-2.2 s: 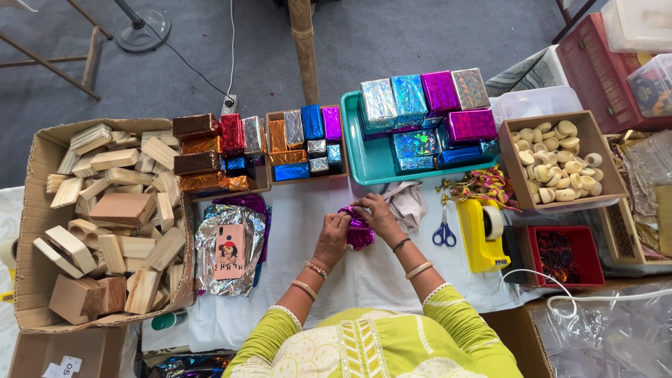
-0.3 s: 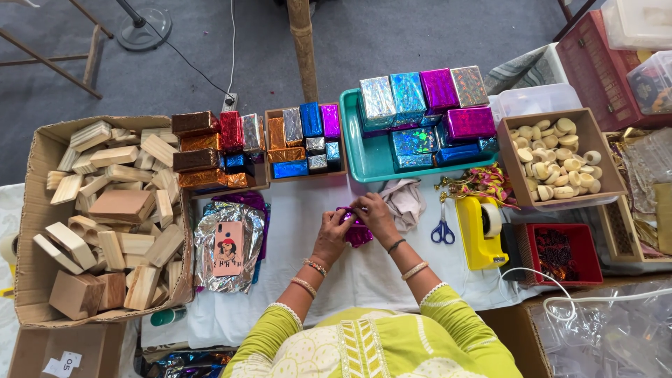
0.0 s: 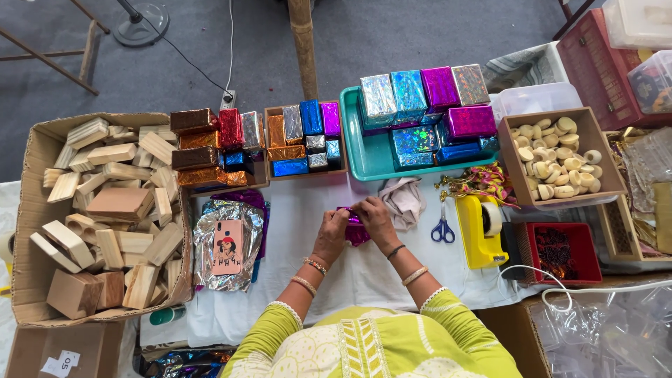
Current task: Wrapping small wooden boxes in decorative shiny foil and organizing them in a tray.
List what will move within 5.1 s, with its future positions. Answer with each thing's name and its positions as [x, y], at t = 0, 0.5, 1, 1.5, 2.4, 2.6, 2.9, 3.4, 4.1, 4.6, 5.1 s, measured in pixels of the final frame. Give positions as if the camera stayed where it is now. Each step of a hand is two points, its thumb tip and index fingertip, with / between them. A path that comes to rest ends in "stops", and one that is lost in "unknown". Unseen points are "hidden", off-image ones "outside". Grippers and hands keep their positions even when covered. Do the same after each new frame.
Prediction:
left hand: [345, 231]/[349, 211] [344, 230]/[356, 216] [345, 231]/[354, 220] [344, 225]/[348, 211] [339, 230]/[349, 212] [343, 225]/[349, 211] [349, 225]/[343, 212] [345, 215]/[343, 208] [348, 216]/[338, 195] stops
right hand: [357, 212]/[354, 207] [359, 211]/[356, 208] [360, 228]/[353, 212] [362, 231]/[355, 213] [362, 230]/[355, 216] [372, 221]/[370, 204] [365, 214]/[365, 197] [365, 221]/[361, 213] [358, 215]/[361, 210] [364, 212]/[366, 208] [363, 218]/[365, 200]

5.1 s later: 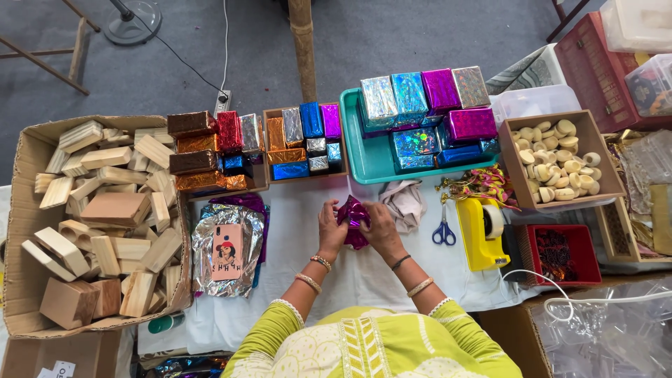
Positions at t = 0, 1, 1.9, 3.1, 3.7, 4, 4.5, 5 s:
left hand: [346, 218]/[338, 202] [348, 218]/[338, 203] [347, 219]/[338, 202] [346, 219]/[338, 203] [346, 217]/[336, 204] [341, 216]/[339, 213] [353, 222]/[355, 216] [344, 219]/[345, 213]
right hand: [363, 221]/[364, 203] [367, 216]/[373, 204] [357, 217]/[360, 210] [360, 211]/[361, 206] [354, 216]/[352, 208] [354, 216]/[351, 207] [357, 217]/[357, 209] [356, 216]/[356, 205]

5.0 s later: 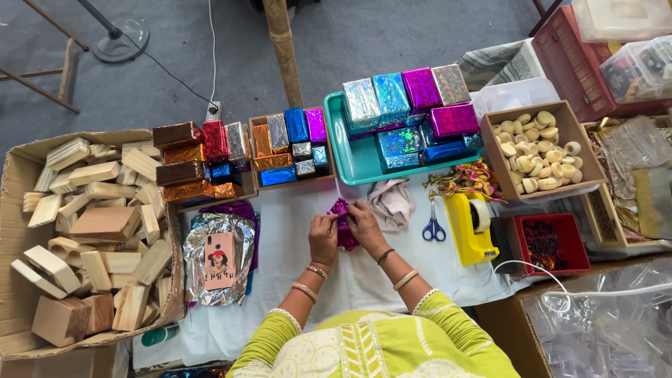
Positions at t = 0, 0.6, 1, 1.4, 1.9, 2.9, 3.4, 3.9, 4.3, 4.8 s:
left hand: [335, 221]/[335, 216] [338, 231]/[343, 218] [339, 235]/[345, 219] [339, 235]/[346, 218] [339, 236]/[345, 221] [339, 221]/[342, 216] [338, 224]/[342, 218] [342, 224]/[342, 221] [342, 222]/[342, 217] [341, 235]/[344, 223]
right hand: [347, 218]/[346, 207] [352, 216]/[347, 207] [347, 210]/[342, 200] [353, 193]/[348, 193] [347, 214]/[345, 210] [354, 225]/[348, 216] [354, 222]/[351, 217] [350, 221]/[351, 217] [352, 222]/[351, 216] [350, 234]/[351, 222]

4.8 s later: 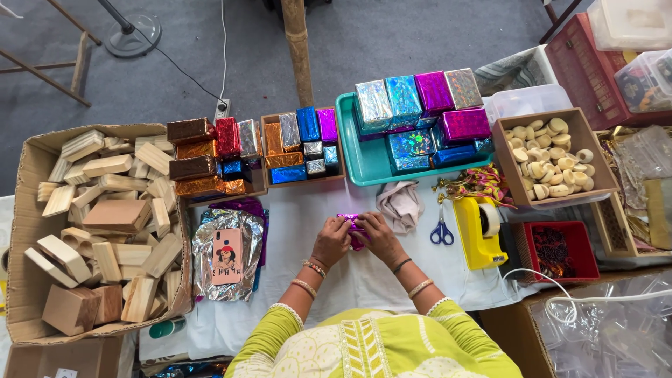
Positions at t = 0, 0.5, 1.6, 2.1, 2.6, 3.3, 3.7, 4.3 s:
right hand: [355, 233]/[357, 221] [356, 231]/[358, 220] [498, 244]/[498, 242] [496, 242]/[497, 244] [497, 251]/[505, 249] [490, 262]/[493, 262] [445, 264]/[447, 263] [352, 211]/[357, 210]

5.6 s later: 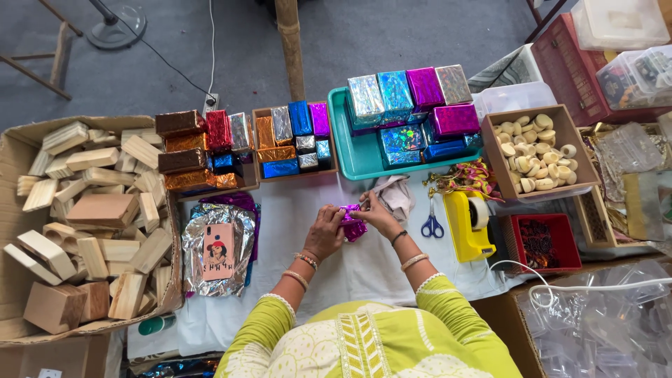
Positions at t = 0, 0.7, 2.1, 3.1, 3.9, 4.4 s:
magenta foil-wrapped wooden box: [352, 222] [354, 204] [345, 196] stops
left hand: [342, 228]/[344, 210] [338, 206]/[330, 200] [339, 197]/[333, 189] [343, 199]/[336, 186] [342, 200]/[336, 188] [340, 194]/[333, 189]
right hand: [351, 214]/[360, 200] [362, 238]/[357, 231] [357, 194]/[354, 186] [355, 180]/[354, 172] [353, 193]/[370, 176] [352, 193]/[353, 182]

